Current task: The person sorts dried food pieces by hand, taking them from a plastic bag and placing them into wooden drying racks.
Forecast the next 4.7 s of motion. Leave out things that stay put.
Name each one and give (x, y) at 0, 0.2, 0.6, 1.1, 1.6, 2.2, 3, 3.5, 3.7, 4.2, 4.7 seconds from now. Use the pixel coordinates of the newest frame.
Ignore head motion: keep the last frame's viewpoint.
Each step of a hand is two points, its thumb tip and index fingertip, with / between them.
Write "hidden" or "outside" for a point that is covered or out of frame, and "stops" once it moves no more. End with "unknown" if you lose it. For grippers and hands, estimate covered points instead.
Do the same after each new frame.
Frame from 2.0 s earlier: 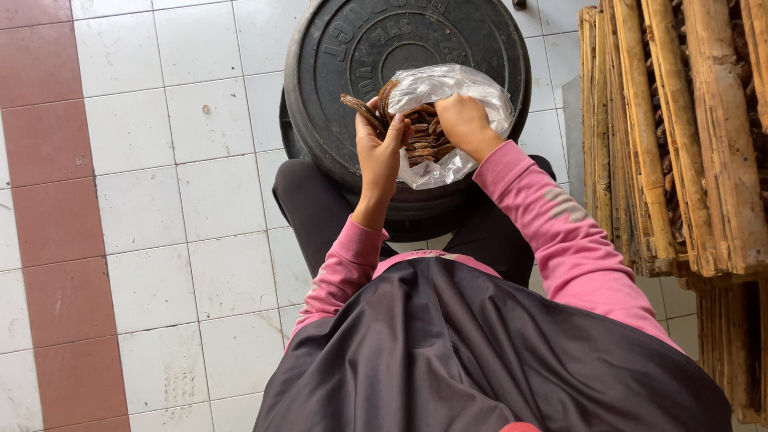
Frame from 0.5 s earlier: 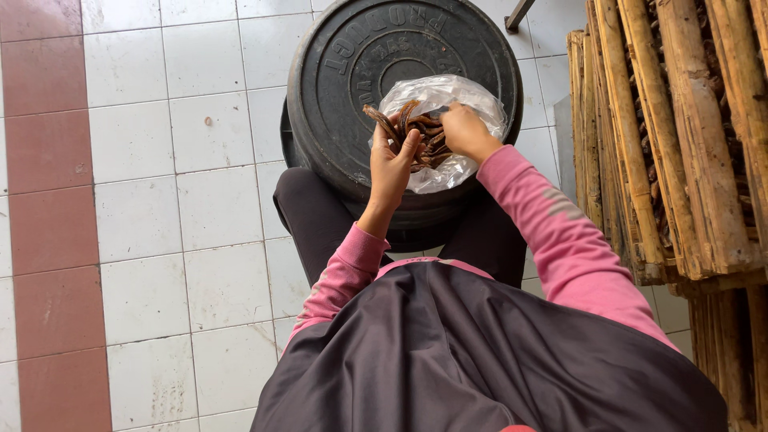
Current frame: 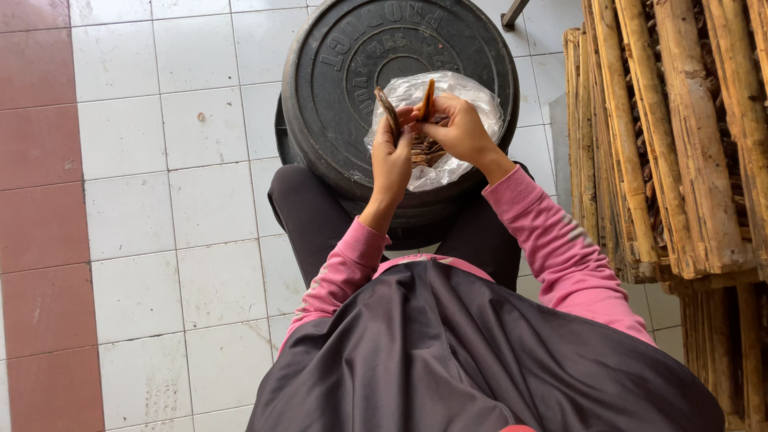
small bunch of dried banana slices: (389, 114) (364, 115) (356, 54) (440, 65) (431, 51) (428, 45) hidden hidden hidden hidden hidden
dried banana slice: (427, 100) (410, 99) (425, 128) (420, 125) hidden hidden hidden hidden hidden hidden hidden
left hand: (409, 124)/(410, 106) (388, 122)/(383, 103) (405, 90)/(382, 62) (425, 89)/(436, 55) (413, 55)/(421, 46) (413, 56)/(419, 43) (417, 77)/(416, 51) (414, 69)/(418, 52) (411, 68)/(418, 50) (550, 55)/(566, 12) outside
right hand: (413, 125)/(410, 110) (442, 114)/(426, 101) (430, 134)/(425, 122) (427, 114)/(422, 110) (434, 112)/(433, 113) (446, 105)/(442, 102) (424, 92)/(427, 87) (431, 89)/(431, 89) (432, 98)/(430, 98) (480, 168)/(480, 141) outside

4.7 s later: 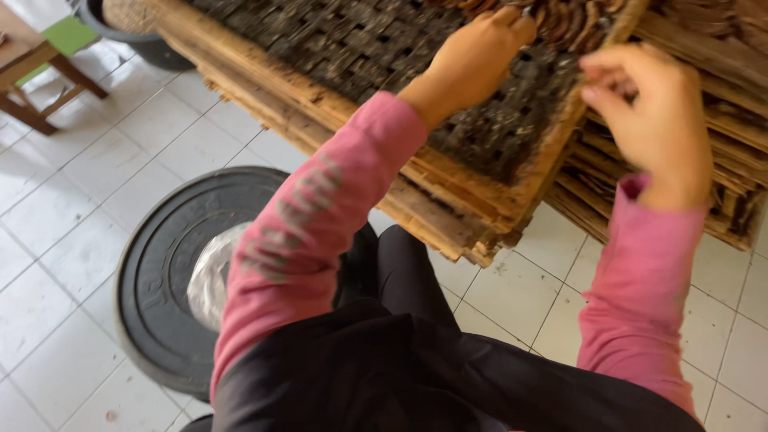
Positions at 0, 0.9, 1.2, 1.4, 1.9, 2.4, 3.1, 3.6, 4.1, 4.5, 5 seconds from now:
handful of dried banana slices: hidden outside outside outside outside outside outside outside outside (200, 414) (238, 378)
handful of dried banana slices: (564, 22) (564, 22) (515, 7) (506, 13) (498, 14) outside (524, 22) (446, 60) (295, 135) (249, 285) (249, 285)
left hand: (503, 62)/(529, 24) (499, 23)/outside (484, 22)/outside (469, 25)/outside (462, 25)/(459, 1) (473, 11)/outside outside outside (363, 221)/(380, 202) (271, 318)/(271, 297) (279, 339)/(272, 323)
right hand: (584, 92)/(588, 61) (553, 20)/(551, 19) (511, 11)/(519, 12) (487, 17)/(507, 3) (475, 23)/(486, 5) (539, 11)/(544, 7) (503, 16)/outside unknown

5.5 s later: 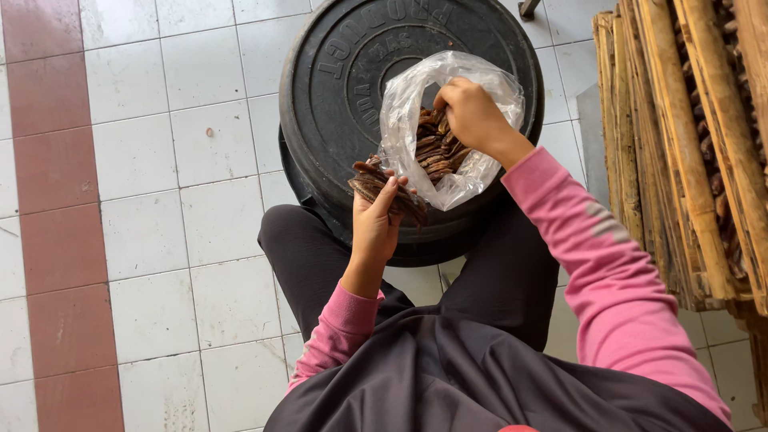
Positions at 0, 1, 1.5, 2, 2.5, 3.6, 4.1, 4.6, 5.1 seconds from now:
handful of dried banana slices: (386, 192) (401, 134) (394, 147) (383, 154) (382, 156) (389, 158) (397, 137) (396, 135) (367, 149)
dried banana slice: hidden (396, 113) (423, 110) hidden hidden hidden hidden hidden hidden
dried banana slice: hidden hidden hidden hidden hidden hidden (411, 124) (427, 108) hidden
left hand: (391, 182)/(385, 166) (410, 127)/(390, 104) (405, 133)/(383, 109) (389, 143)/(366, 121) (389, 146)/(365, 123) (395, 149)/(372, 126) (407, 131)/(384, 108) (419, 133)/(389, 105) (377, 143)/(346, 123)
right hand: (449, 105)/(439, 106) (464, 89)/(455, 85) (458, 104)/(449, 96) (453, 116)/(452, 113) (449, 114)/(446, 110) (458, 110)/(457, 105) (441, 133)/(435, 115) (463, 94)/(455, 88) (459, 111)/(461, 113)

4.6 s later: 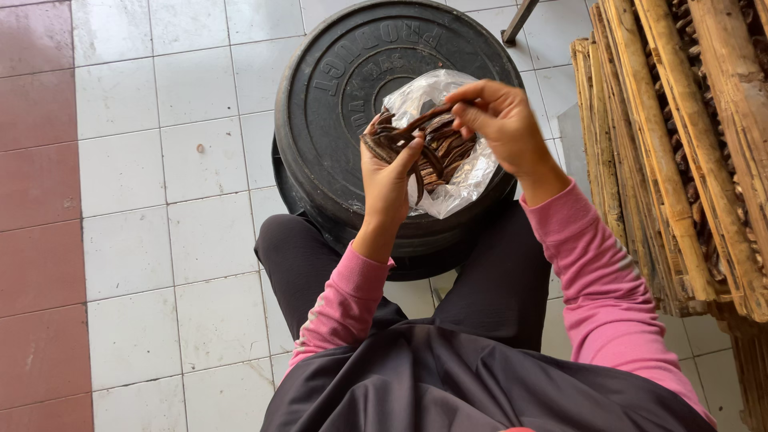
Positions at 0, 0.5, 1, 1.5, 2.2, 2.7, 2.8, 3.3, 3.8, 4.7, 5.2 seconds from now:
handful of dried banana slices: (391, 144) (363, 156) (367, 157) (373, 163) (375, 157) (357, 163) (357, 163) (352, 164) (358, 167) (373, 157) (354, 153)
dried banana slice: hidden (386, 152) (388, 154) (395, 158) (401, 153) (441, 122) hidden hidden hidden hidden hidden
curved dried banana slice: hidden (390, 183) (392, 186) (399, 192) (405, 186) (390, 181) (390, 182) (386, 183) (389, 187) (402, 166) (437, 158)
left hand: (414, 142)/(386, 116) (374, 150)/(344, 131) (379, 154)/(348, 133) (387, 157)/(356, 133) (396, 151)/(367, 129) (369, 147)/(342, 132) (372, 148)/(343, 132) (368, 152)/(340, 133) (375, 157)/(346, 138) (374, 154)/(355, 131) (368, 150)/(340, 126)
right hand: (457, 107)/(449, 101) (449, 125)/(451, 127) (453, 132)/(447, 126) (456, 142)/(454, 136) (425, 141)/(433, 140) (454, 120)/(454, 117) (433, 129)/(436, 126) (441, 144)/(439, 139) (451, 142)/(448, 134) (427, 149)/(425, 134) (454, 145)/(445, 139)

